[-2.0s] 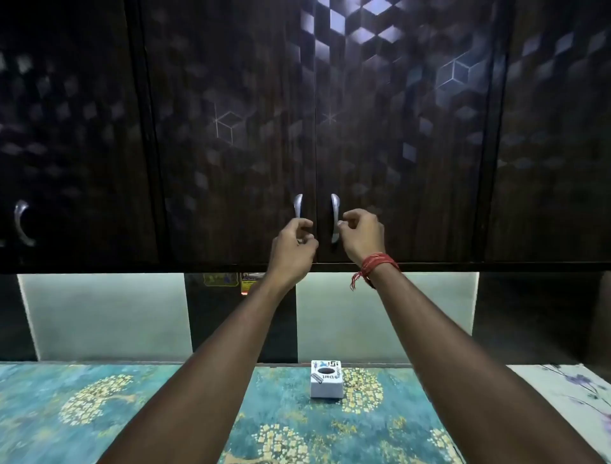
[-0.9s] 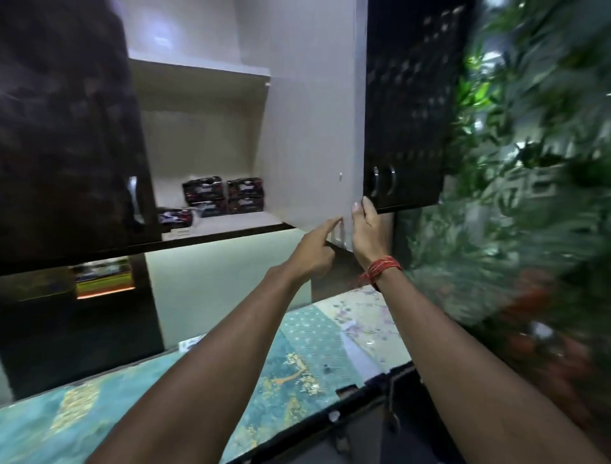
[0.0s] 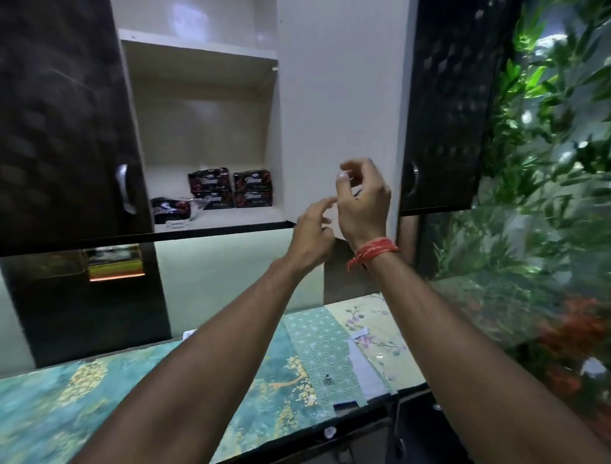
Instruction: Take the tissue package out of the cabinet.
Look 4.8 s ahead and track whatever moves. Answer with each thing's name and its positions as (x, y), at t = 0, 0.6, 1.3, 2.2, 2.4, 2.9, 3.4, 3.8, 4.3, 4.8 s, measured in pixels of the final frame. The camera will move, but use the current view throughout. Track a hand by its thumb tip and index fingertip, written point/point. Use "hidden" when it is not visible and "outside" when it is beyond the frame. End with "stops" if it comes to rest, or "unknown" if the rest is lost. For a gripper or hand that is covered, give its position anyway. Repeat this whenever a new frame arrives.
dark cabinet door, right-hinged: (342, 110) (342, 110) (342, 110) hidden hidden hidden (123, 87) (43, 97) stops
dark cabinet door, left-hinged: (67, 124) (10, 115) (8, 116) outside outside outside outside outside outside outside
left hand: (327, 231)/(336, 200) (116, 192)/(114, 177) (89, 199)/(102, 197) outside outside outside outside outside outside outside
right hand: (347, 173)/(344, 168) (142, 182)/(143, 177) (125, 178)/(119, 179) outside outside outside (108, 190)/(145, 166) (58, 196)/(77, 169) outside outside

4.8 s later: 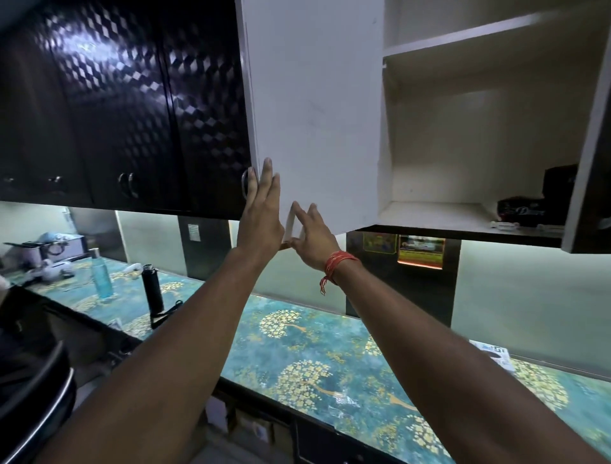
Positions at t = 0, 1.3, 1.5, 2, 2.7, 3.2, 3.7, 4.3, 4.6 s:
dark cabinet door, right-hinged: (594, 163) (594, 163) (594, 163) outside outside outside outside outside outside
dark cabinet door, left-hinged: (313, 115) (317, 108) (348, 156) stops
left hand: (270, 213)/(276, 169) (287, 213)/(298, 167) (299, 206)/(306, 164) (488, 220)/(481, 192) outside outside outside outside outside
right hand: (289, 239)/(296, 201) (305, 234)/(318, 199) (326, 228)/(337, 196) (587, 189)/(605, 160) outside outside unknown

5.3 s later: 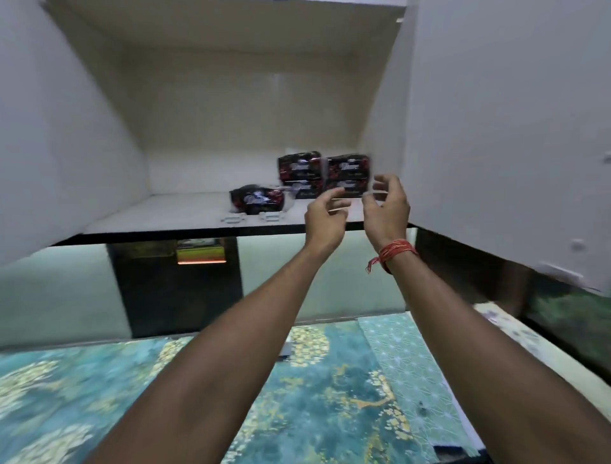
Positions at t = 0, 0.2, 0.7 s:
left hand: (344, 213)/(344, 194) (245, 187)/(244, 179) (239, 183)/(242, 185)
right hand: (369, 193)/(373, 177) (294, 190)/(296, 184) (275, 183)/(280, 184)

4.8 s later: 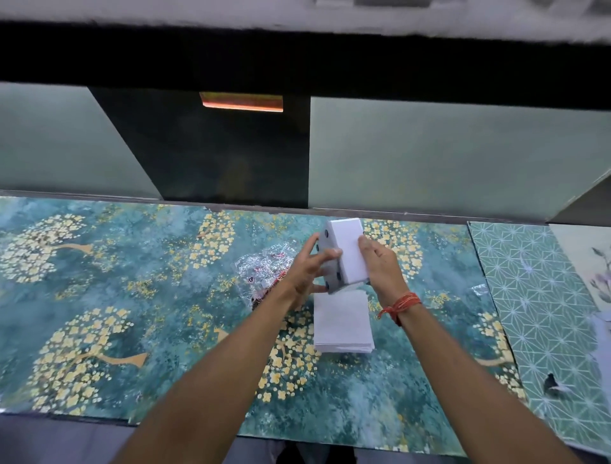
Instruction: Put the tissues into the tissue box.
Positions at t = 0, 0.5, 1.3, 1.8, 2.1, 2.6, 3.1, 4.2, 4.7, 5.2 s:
stack of white tissues: (343, 321) (343, 321) (343, 321) (343, 321) (345, 318) (348, 312) (335, 292) (357, 315) (348, 317) (346, 328)
white printed tissue box with oval slot: (347, 253) (349, 275) (366, 273) (375, 280) (390, 286) (415, 298) (347, 333) (348, 339) stops
gray square tissue box base with four feet: (328, 258) (328, 270) (292, 255) (270, 285) stops
left hand: (343, 253)/(327, 233) (348, 270)/(331, 268) (311, 254)/(288, 266) (306, 270)/(270, 264) (357, 323)/(312, 311) (358, 318)/(332, 315) (338, 305)/(341, 302) (332, 308)/(337, 314) (331, 316)/(328, 311) (331, 334)/(317, 322)
right hand: (360, 237)/(350, 252) (366, 243)/(352, 265) (388, 259)/(375, 272) (404, 269)/(387, 274) (421, 277)/(403, 281) (447, 294)/(427, 293) (371, 324)/(362, 326) (370, 312)/(378, 314) (366, 316)/(368, 317) (365, 325)/(375, 319)

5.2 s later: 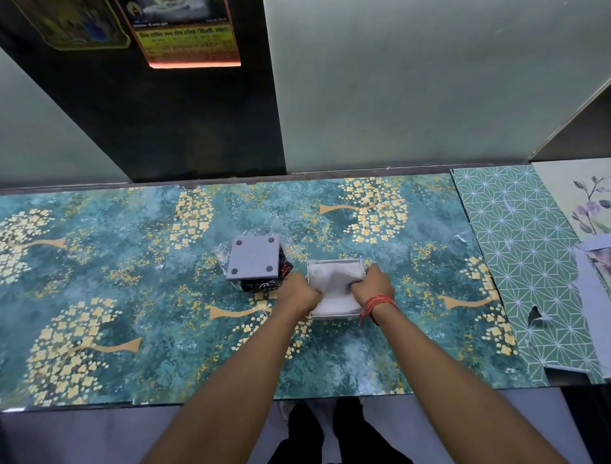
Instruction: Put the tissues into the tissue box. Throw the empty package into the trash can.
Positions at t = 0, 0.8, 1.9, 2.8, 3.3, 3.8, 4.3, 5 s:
white printed tissue box with oval slot: (336, 290) (336, 290) (336, 290) (336, 290) (337, 298) (338, 299) (327, 270) (324, 216)
gray square tissue box base with four feet: (254, 256) (254, 256) (263, 243) (336, 288) (338, 288) (338, 289) hidden hidden
left hand: (321, 296)/(306, 286) (320, 291)/(318, 264) (236, 247)/(242, 245) (315, 299)/(318, 299) (312, 292)/(314, 279) (315, 290)/(316, 289) (303, 255)/(296, 261) (306, 221)/(310, 213)
right hand: (354, 283)/(364, 276) (343, 288)/(335, 272) (283, 250)/(286, 248) (364, 302)/(371, 299) (353, 282)/(360, 288) (354, 281)/(353, 279) (352, 257)/(353, 260) (345, 220)/(339, 220)

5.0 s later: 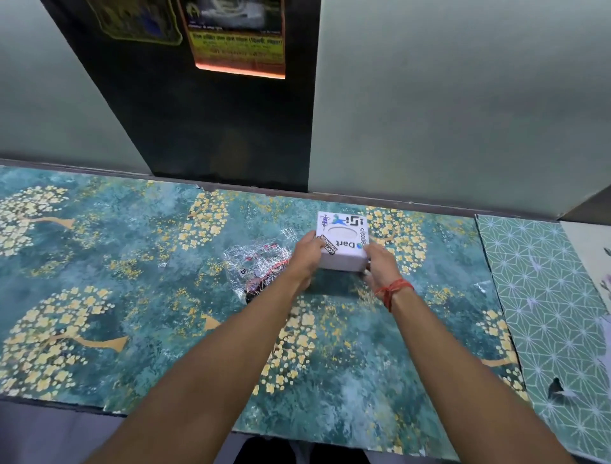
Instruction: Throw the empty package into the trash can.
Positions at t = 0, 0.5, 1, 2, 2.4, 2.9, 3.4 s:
opened Dove plastic tissue package: (259, 268) (259, 268) (249, 276) outside outside outside outside
white printed tissue box with oval slot: (342, 241) (335, 221) (334, 222) (334, 222) (334, 222) (334, 222) hidden
left hand: (323, 243)/(327, 236) (309, 220)/(305, 212) (238, 278)/(235, 283) (335, 366)/(337, 351) outside outside outside
right hand: (364, 249)/(358, 248) (360, 225)/(365, 225) (297, 262)/(295, 253) (359, 351)/(350, 350) outside outside outside

